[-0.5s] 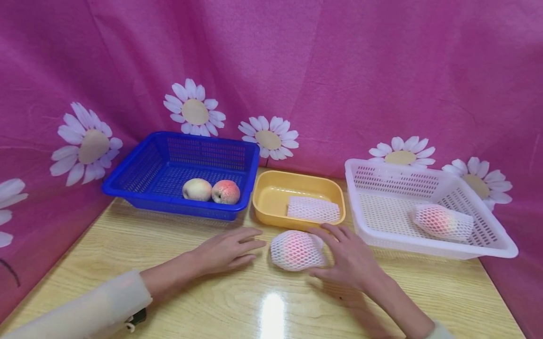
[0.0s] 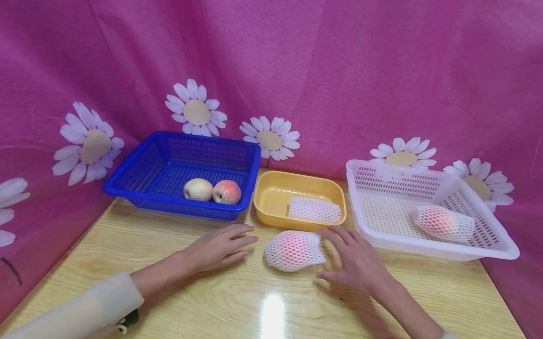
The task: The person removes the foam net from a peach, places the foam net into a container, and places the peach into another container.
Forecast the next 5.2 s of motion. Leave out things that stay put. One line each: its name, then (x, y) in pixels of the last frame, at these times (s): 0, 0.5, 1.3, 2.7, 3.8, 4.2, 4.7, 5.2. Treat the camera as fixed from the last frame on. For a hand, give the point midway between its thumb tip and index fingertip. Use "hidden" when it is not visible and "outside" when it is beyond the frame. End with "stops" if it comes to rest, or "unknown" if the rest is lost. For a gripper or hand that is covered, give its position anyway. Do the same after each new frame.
left hand: (256, 244) (246, 240) (233, 240) (246, 245) (263, 249) (267, 248) (269, 248) (271, 244)
right hand: (319, 249) (327, 250) (348, 255) (340, 252) (314, 246) (303, 246) (290, 248) (297, 249)

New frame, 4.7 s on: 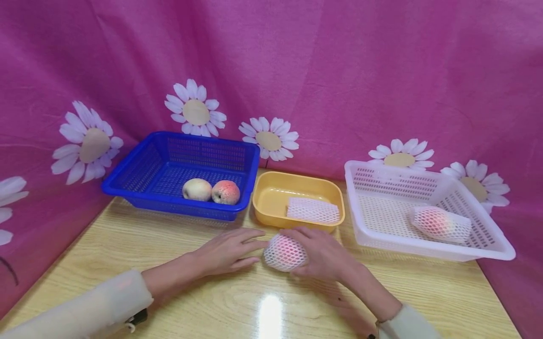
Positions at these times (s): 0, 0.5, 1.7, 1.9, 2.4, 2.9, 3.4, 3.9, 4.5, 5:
pink and yellow peach: (287, 252) (291, 253) (302, 224) (304, 217) (308, 205) (310, 197) (310, 195) (307, 195) (298, 198) (280, 193)
white foam net: (288, 252) (291, 253) (301, 224) (303, 216) (307, 204) (308, 196) (308, 194) (305, 194) (301, 197) (290, 191)
left hand: (268, 248) (270, 244) (279, 221) (280, 215) (287, 202) (288, 190) (291, 193) (291, 193) (294, 197) (282, 192)
right hand: (288, 248) (295, 249) (305, 221) (307, 216) (312, 206) (312, 198) (313, 198) (309, 197) (305, 198) (300, 192)

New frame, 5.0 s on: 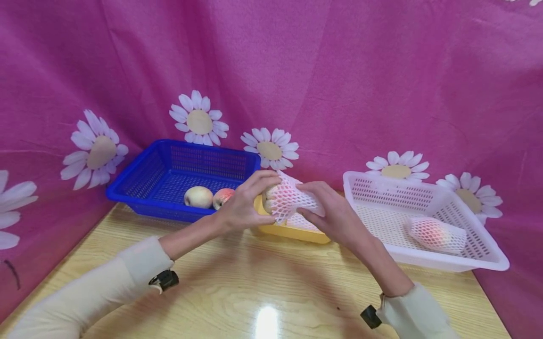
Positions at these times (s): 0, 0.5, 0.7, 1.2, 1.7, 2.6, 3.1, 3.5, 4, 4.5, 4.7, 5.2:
pink and yellow peach: (281, 201) (269, 198) (263, 195) (253, 193) (245, 192) (234, 188) (228, 187) (225, 188) (219, 186) (212, 183) (210, 182) (203, 181)
white foam net: (290, 199) (284, 194) (283, 193) (281, 189) (279, 192) (278, 207) stops
left hand: (283, 199) (276, 197) (270, 195) (261, 193) (252, 191) (242, 188) (238, 188) (234, 187) (229, 186) (223, 183) (220, 183) (214, 181)
right hand: (300, 200) (299, 196) (296, 194) (291, 191) (293, 192) (287, 204) (286, 205) (287, 208) (287, 212) (284, 205) (281, 202) (269, 194)

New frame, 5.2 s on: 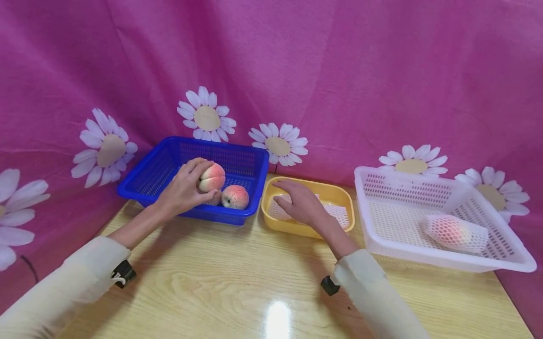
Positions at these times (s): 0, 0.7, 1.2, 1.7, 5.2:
pink and yellow peach: (210, 178) (202, 176) (198, 177) (194, 178) (178, 193)
left hand: (221, 178) (212, 176) (208, 176) (205, 175) (192, 190)
right hand: (277, 191) (260, 191) (251, 196) (249, 199) (248, 204)

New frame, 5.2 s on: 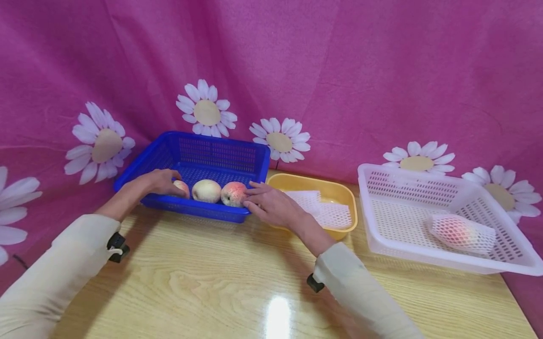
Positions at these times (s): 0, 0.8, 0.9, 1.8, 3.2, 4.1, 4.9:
right hand: (248, 202) (248, 201) (248, 202) (260, 184) (303, 180) (332, 184) (358, 185)

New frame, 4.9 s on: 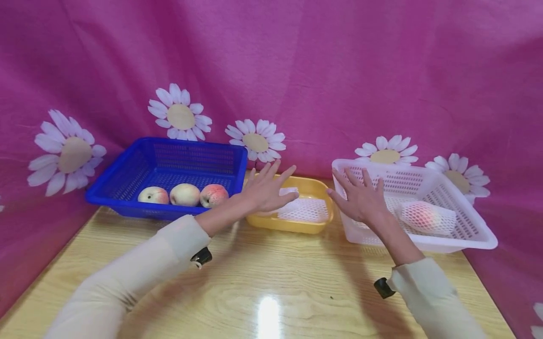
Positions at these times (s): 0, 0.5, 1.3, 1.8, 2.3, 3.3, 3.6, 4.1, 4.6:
peach wrapped in foam net: (427, 218) (427, 218) (427, 218) (427, 218) (427, 218) (417, 213) stops
right hand: (331, 179) (345, 184) (369, 193) (384, 199) (396, 202) (408, 208) (411, 209) stops

